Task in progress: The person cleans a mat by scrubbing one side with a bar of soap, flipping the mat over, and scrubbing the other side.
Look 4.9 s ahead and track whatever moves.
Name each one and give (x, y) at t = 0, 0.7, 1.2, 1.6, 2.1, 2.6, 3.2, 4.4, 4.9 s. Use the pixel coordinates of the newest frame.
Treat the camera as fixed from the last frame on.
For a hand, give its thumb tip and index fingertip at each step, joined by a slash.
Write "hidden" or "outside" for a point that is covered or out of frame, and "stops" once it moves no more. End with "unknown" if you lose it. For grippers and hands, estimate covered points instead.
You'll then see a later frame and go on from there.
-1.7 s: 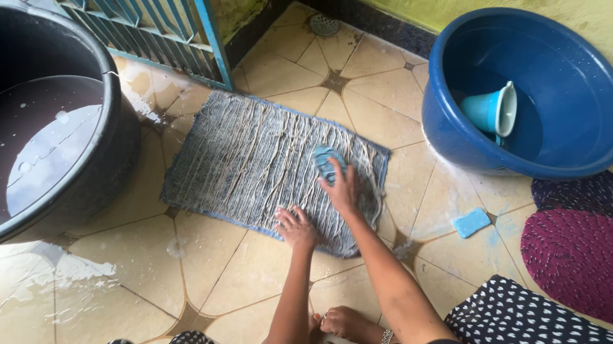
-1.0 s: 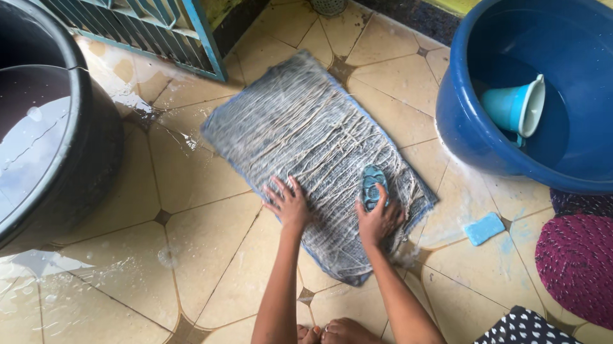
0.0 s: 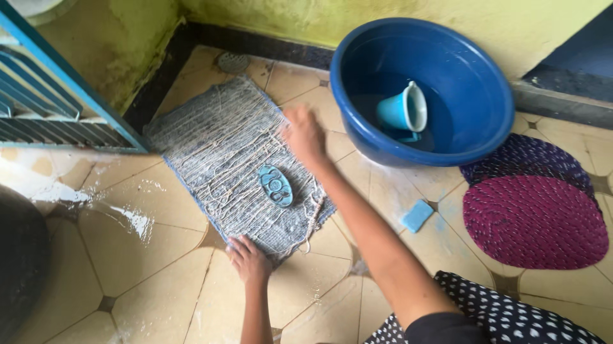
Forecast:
grey-blue woven mat: (241, 167) (250, 169) (250, 169) (250, 169) (250, 169) (250, 169) (250, 169) (250, 169) (255, 165)
oval blue scrub brush: (276, 184) (276, 184) (276, 184) (276, 184) (276, 184) (275, 183) (305, 208) (307, 221) (279, 241)
turquoise plastic mug: (403, 110) (401, 108) (421, 74) (323, 52) (399, 96) (412, 104) stops
left hand: (272, 253)/(240, 235) (286, 261)/(237, 246) (285, 262)/(242, 245) (254, 136)/(254, 141) (235, 196)/(234, 197) (266, 268)/(232, 243) (268, 272)/(232, 253) (260, 277)/(244, 281) (262, 270)/(255, 269)
right hand: (284, 131)/(287, 115) (391, 115)/(411, 102) (408, 75)/(411, 72) (320, 87)/(318, 84) (380, 93)/(378, 83) (254, 195)/(263, 160) (328, 232)/(312, 213) (295, 239)/(299, 216) (275, 265)/(276, 244)

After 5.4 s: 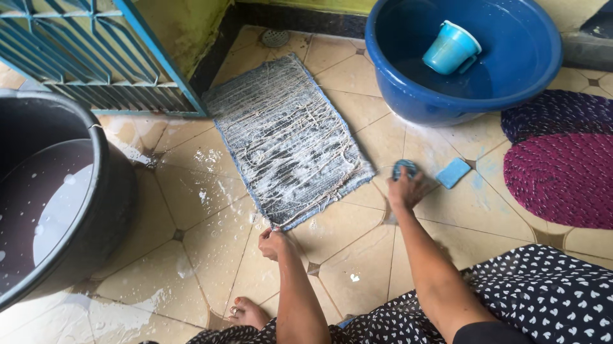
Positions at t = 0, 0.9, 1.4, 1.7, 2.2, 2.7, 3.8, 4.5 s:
oval blue scrub brush: (405, 174) (353, 184) (380, 165) (312, 186) (355, 147) (263, 171) (273, 117) (278, 112)
left hand: (276, 230)/(273, 229) (273, 230)/(272, 234) (272, 227)/(267, 230) (271, 219)/(255, 220) (264, 226)/(258, 201) (264, 213)/(251, 203) (277, 176)/(240, 150) (277, 176)/(239, 150)
right hand: (383, 182)/(395, 167) (345, 195)/(348, 177) (365, 175)/(373, 161) (310, 200)/(306, 183) (340, 163)/(342, 144) (261, 187)/(259, 173) (272, 131)/(270, 120) (274, 128)/(273, 113)

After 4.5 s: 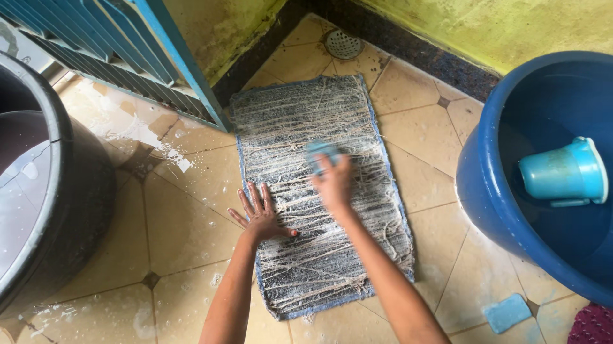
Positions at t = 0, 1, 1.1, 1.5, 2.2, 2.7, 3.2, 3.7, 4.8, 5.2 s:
grey-blue woven mat: (319, 193) (318, 192) (316, 193) (320, 192) (318, 190) (337, 192) (338, 188) (332, 188) (339, 262) (337, 266)
oval blue scrub brush: (324, 160) (315, 176) (361, 166) (316, 186) (325, 196) (413, 181) (386, 173) (276, 185) (408, 267) (404, 282)
left hand: (299, 235)/(261, 184) (297, 235)/(258, 185) (297, 235)/(258, 185) (298, 235)/(259, 183) (298, 235)/(259, 183) (308, 237)/(272, 186) (311, 237)/(274, 184) (308, 239)/(273, 190) (240, 338)/(256, 317) outside/(279, 310)
right hand: (313, 176)/(317, 157) (311, 194)/(310, 175) (350, 182)/(354, 163) (313, 204)/(315, 185) (321, 216)/(324, 195) (386, 192)/(396, 178) (376, 192)/(385, 172) (278, 200)/(280, 177) (381, 276)/(411, 262) (375, 293)/(409, 275)

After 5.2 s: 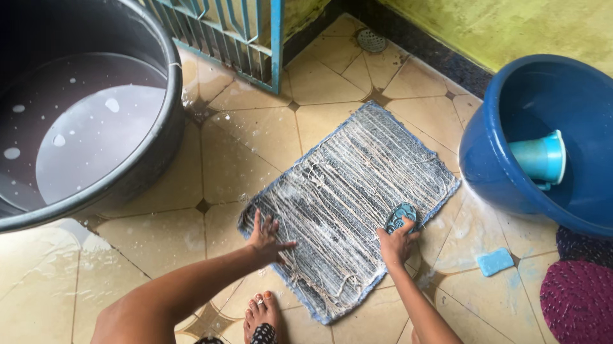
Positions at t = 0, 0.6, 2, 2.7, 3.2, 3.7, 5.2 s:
grey-blue woven mat: (350, 205) (338, 188) (328, 188) (328, 192) (331, 188) (330, 191) (327, 180)
oval blue scrub brush: (402, 221) (344, 189) (238, 179) (419, 137) (298, 162) (407, 145) (412, 168)
left hand: (282, 266)/(297, 240) (254, 188)/(251, 171) (238, 208)/(229, 171) (247, 212)/(229, 166) (252, 223)/(233, 171) (259, 222)/(237, 171) (251, 214)/(238, 162)
right hand: (378, 230)/(407, 216) (322, 200)/(341, 184) (237, 197)/(239, 169) (400, 145)/(413, 135) (300, 183)/(300, 161) (390, 156)/(404, 144) (399, 180)/(408, 164)

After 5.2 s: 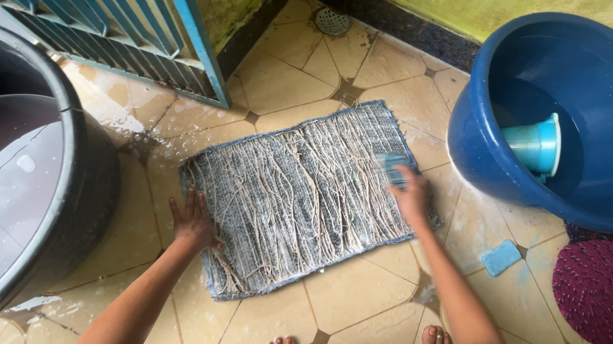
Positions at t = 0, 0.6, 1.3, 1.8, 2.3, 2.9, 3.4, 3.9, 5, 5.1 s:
grey-blue woven mat: (305, 197) (301, 193) (301, 188) (295, 194) (299, 193) (296, 198) (296, 196) (301, 194) (322, 194) (322, 195)
oval blue scrub brush: (397, 172) (253, 231) (302, 212) (422, 195) (247, 284) (393, 212) (391, 240) (256, 271) (197, 216) (203, 160)
left hand: (224, 251)/(199, 194) (231, 272)/(209, 213) (237, 284)/(214, 229) (234, 287)/(213, 234) (231, 290)/(211, 234) (232, 290)/(211, 235) (233, 289)/(210, 234) (234, 290)/(212, 234) (217, 334)/(236, 311) (221, 327)/(235, 307)
right hand: (383, 187)/(392, 168) (256, 252)/(258, 224) (303, 233)/(306, 214) (405, 211)/(421, 193) (253, 305)/(253, 272) (375, 225)/(396, 209) (381, 257)/(390, 239) (272, 285)/(274, 253) (220, 229)/(207, 211) (215, 179)/(205, 157)

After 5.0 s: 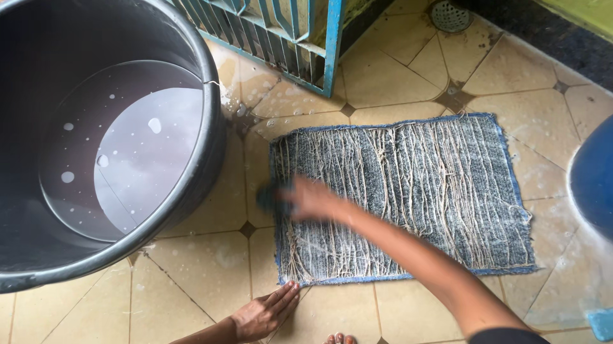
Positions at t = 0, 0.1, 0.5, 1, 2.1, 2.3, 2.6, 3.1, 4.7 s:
grey-blue woven mat: (398, 198) (398, 199) (390, 192) (379, 190) (356, 186) (352, 186) (331, 221) (350, 223) (422, 160)
oval blue scrub brush: (274, 197) (287, 142) (326, 142) (534, 138) (473, 276) (487, 283) (462, 284) (576, 249) outside
left hand: (276, 311)/(296, 296) (281, 306)/(296, 292) (293, 196)/(279, 167) (297, 195)/(282, 163) (450, 266)/(470, 240) (425, 287)/(447, 252) (366, 335)/(403, 311) (359, 177)/(370, 170) (297, 194)/(297, 202)
right hand: (294, 214)/(283, 193) (296, 163)/(289, 139) (330, 165)/(330, 140) (502, 144)/(531, 132) (458, 293)/(476, 269) (475, 303)/(494, 279) (471, 306)/(468, 278) (537, 258)/(562, 239) outside/(589, 227)

